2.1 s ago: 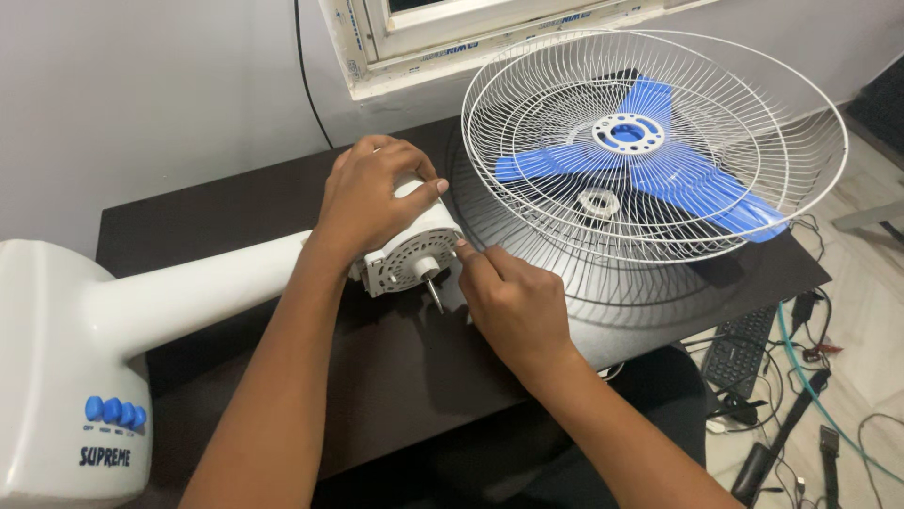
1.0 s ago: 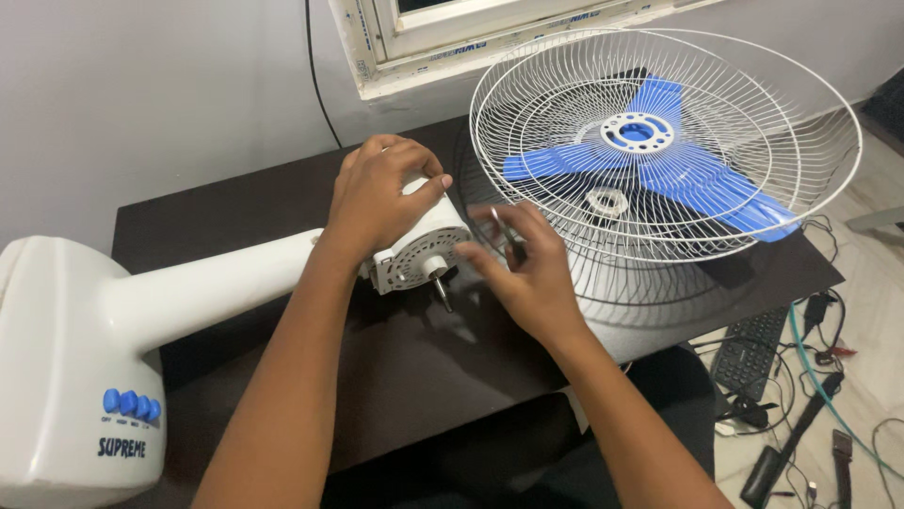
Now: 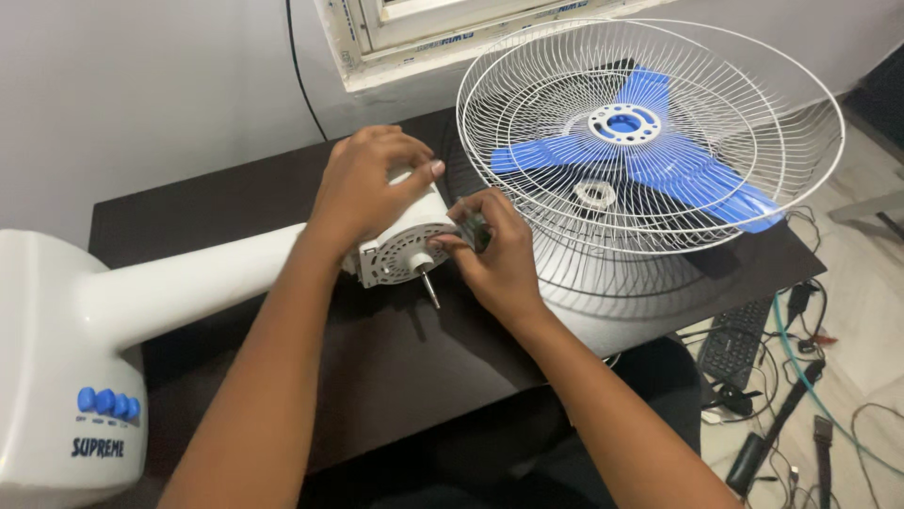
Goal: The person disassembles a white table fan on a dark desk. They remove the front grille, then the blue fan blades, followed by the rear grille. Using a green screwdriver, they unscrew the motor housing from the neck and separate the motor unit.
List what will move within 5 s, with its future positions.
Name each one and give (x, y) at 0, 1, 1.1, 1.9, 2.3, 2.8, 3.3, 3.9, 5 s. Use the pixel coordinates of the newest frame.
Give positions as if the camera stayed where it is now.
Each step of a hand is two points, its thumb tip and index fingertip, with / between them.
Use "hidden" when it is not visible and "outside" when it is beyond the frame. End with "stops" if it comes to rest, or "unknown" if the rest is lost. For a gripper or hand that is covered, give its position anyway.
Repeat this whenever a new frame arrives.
white table fan body: (226, 274) (218, 281) (215, 286) (211, 293) (211, 269) (211, 264) (217, 282) (227, 275) (240, 269)
green screwdriver: (476, 230) (478, 238) (475, 234) (442, 292) (440, 294) (441, 263) (446, 206) (445, 120) (328, 259)
left hand: (441, 168)/(430, 167) (384, 301)/(365, 301) (386, 300)/(368, 302) (272, 305)/(239, 245) (277, 282)/(255, 225) (283, 282)/(271, 233) (294, 297)/(285, 251) (306, 293)/(283, 240) (322, 279)/(285, 240)
right hand: (434, 237)/(459, 215) (432, 256)/(461, 249) (433, 254)/(462, 246) (425, 292)/(460, 300) (409, 300)/(448, 272) (420, 285)/(430, 276) (402, 203)/(421, 199) (402, 132)/(418, 134) (320, 268)/(359, 268)

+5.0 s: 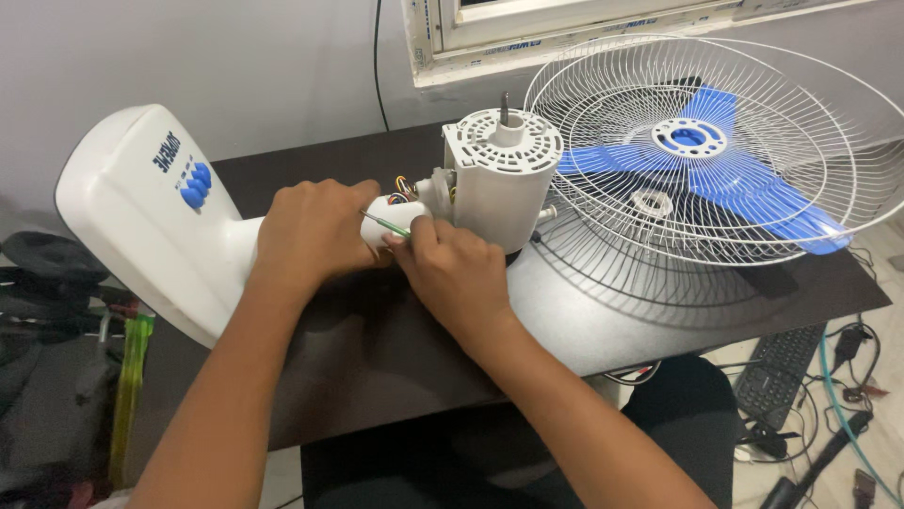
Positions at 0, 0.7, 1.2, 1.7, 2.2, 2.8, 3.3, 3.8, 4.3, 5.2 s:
green screwdriver: (401, 232) (436, 253) (429, 234) (451, 270) (437, 246) stops
right hand: (393, 240)/(427, 243) (403, 235)/(405, 269) (401, 254)/(429, 237) (440, 266)/(444, 262) (445, 271)/(446, 247) (448, 283)/(444, 247) (448, 276)/(441, 245) (447, 272)/(445, 245) (451, 271)/(447, 245) (436, 265)/(447, 256)

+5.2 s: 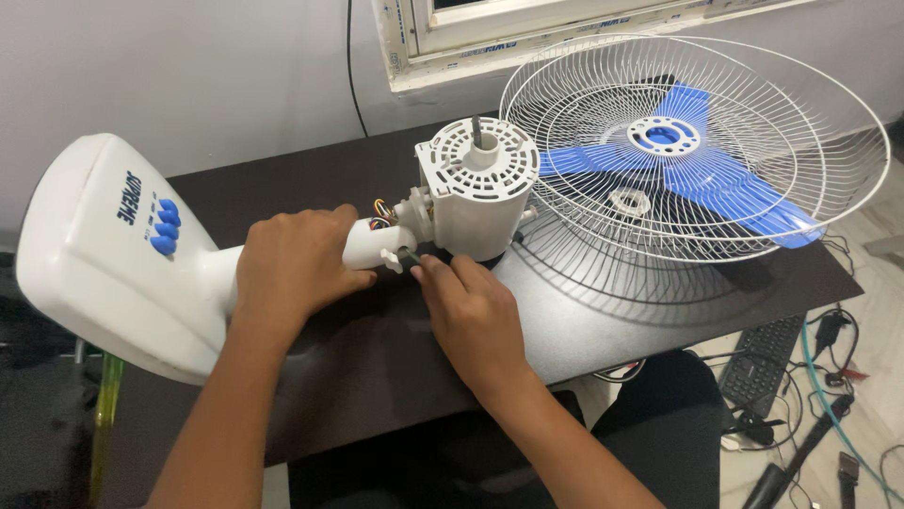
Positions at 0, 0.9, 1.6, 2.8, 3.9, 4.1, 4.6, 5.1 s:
white table fan body: (302, 256) (306, 271) (304, 274) (314, 250) (316, 251) (313, 251) (309, 247) (304, 233)
green screwdriver: (415, 262) (442, 301) (442, 299) (434, 267) (424, 278) (427, 262) (428, 264) (429, 275)
left hand: (372, 274)/(340, 236) (366, 278)/(346, 246) (371, 278)/(345, 248) (373, 244)/(359, 214) (375, 246)/(359, 217) (371, 243)/(357, 216) (349, 221)/(355, 208) (350, 213)/(351, 204)
right hand: (417, 275)/(429, 265) (448, 277)/(431, 293) (433, 290)/(438, 285) (429, 276)/(431, 273) (436, 277)/(426, 286) (434, 271)/(422, 270) (431, 269)/(415, 274) (411, 275)/(410, 270)

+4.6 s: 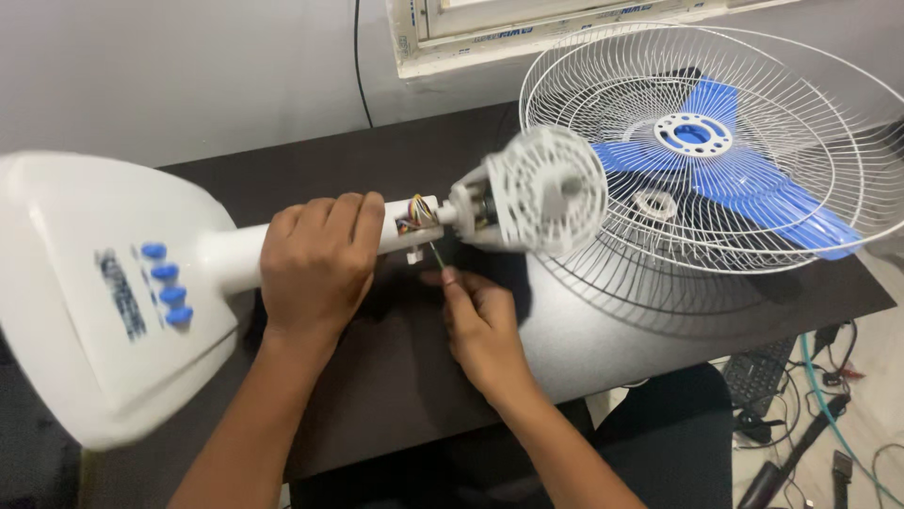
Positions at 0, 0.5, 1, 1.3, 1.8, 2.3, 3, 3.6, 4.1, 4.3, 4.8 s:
white table fan body: (314, 243) (308, 228) (307, 230) (299, 242) (289, 241) (287, 225) (293, 228) stops
green screwdriver: (442, 264) (441, 275) (443, 290) (435, 292) (429, 256) (452, 243) (425, 219) (428, 223) (428, 225) (429, 220) (422, 220)
left hand: (358, 216)/(364, 202) (360, 207)/(362, 198) (355, 205)/(360, 200) (341, 222)/(350, 209) (361, 267)/(345, 206) (364, 249)/(350, 188) (366, 251)/(351, 188) stops
right hand: (446, 270)/(427, 274) (422, 275)/(420, 268) (425, 286)/(427, 274) (422, 290)/(417, 270) (435, 269)/(421, 253) (440, 242)/(439, 219) (429, 243)/(427, 217) (427, 235)/(443, 235) (425, 233)/(441, 233) (434, 240)/(438, 221) (440, 239)/(438, 225)

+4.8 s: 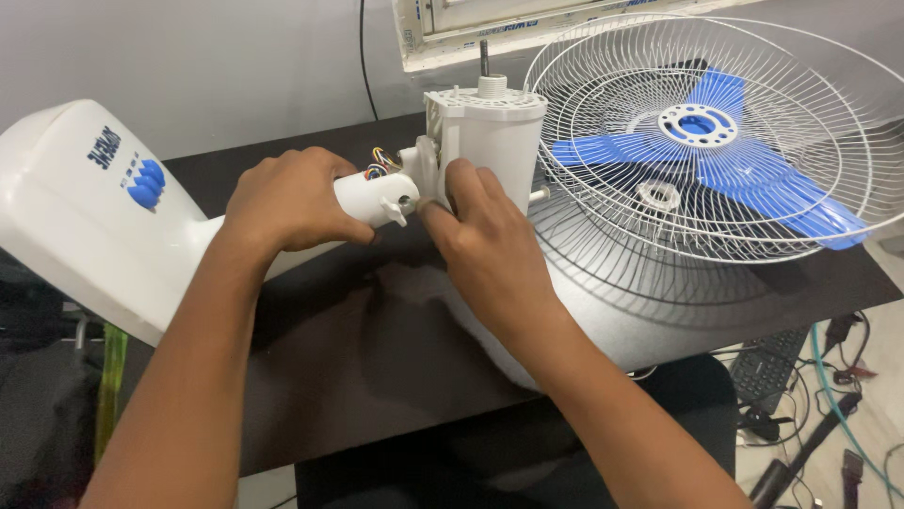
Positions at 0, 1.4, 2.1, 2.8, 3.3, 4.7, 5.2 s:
left hand: (363, 246)/(352, 186) (360, 245)/(352, 188) (362, 244)/(352, 183) (361, 244)/(352, 184) (359, 245)/(353, 186) (386, 237)/(381, 162) (385, 240)/(379, 169)
right hand: (435, 224)/(432, 211) (423, 210)/(457, 229) (419, 221)/(449, 223) (432, 224)/(436, 218) (426, 222)/(435, 218) (426, 222)/(432, 201) (417, 213)/(445, 221)

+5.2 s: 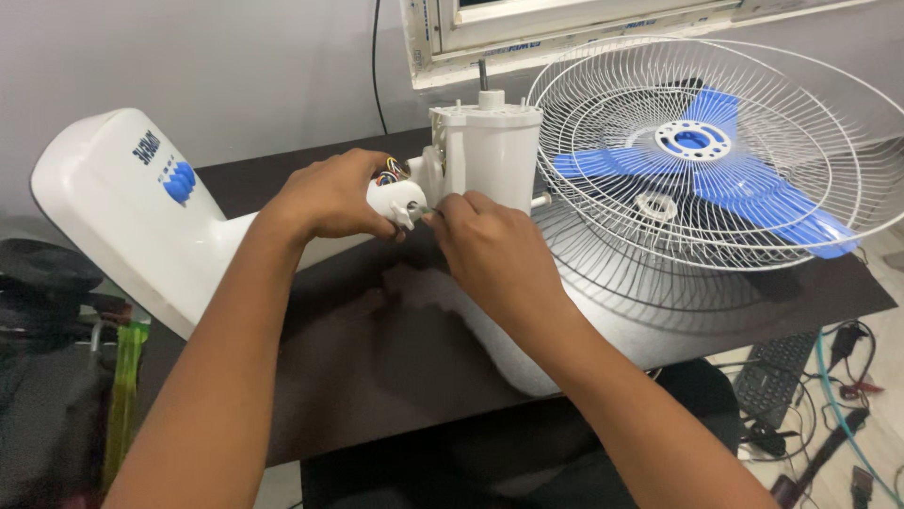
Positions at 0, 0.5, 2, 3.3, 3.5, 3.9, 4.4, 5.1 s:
white table fan body: (311, 223) (311, 225) (311, 226) (313, 229) (315, 228) (318, 231) (327, 248) (334, 288)
green screwdriver: (425, 212) (422, 213) (432, 217) hidden hidden hidden (433, 233) (392, 141)
left hand: (395, 246)/(389, 179) (394, 246)/(389, 179) (391, 247)/(392, 183) (391, 247)/(397, 179) (390, 247)/(397, 183) (393, 249)/(394, 181) (413, 248)/(402, 202) (418, 254)/(427, 221)
right hand: (427, 220)/(453, 228) (424, 223)/(448, 227) (435, 239)/(433, 224) (439, 241)/(443, 238) (444, 239)/(448, 236) (442, 239)/(451, 240) (459, 255)/(470, 256) (376, 165)/(401, 169)

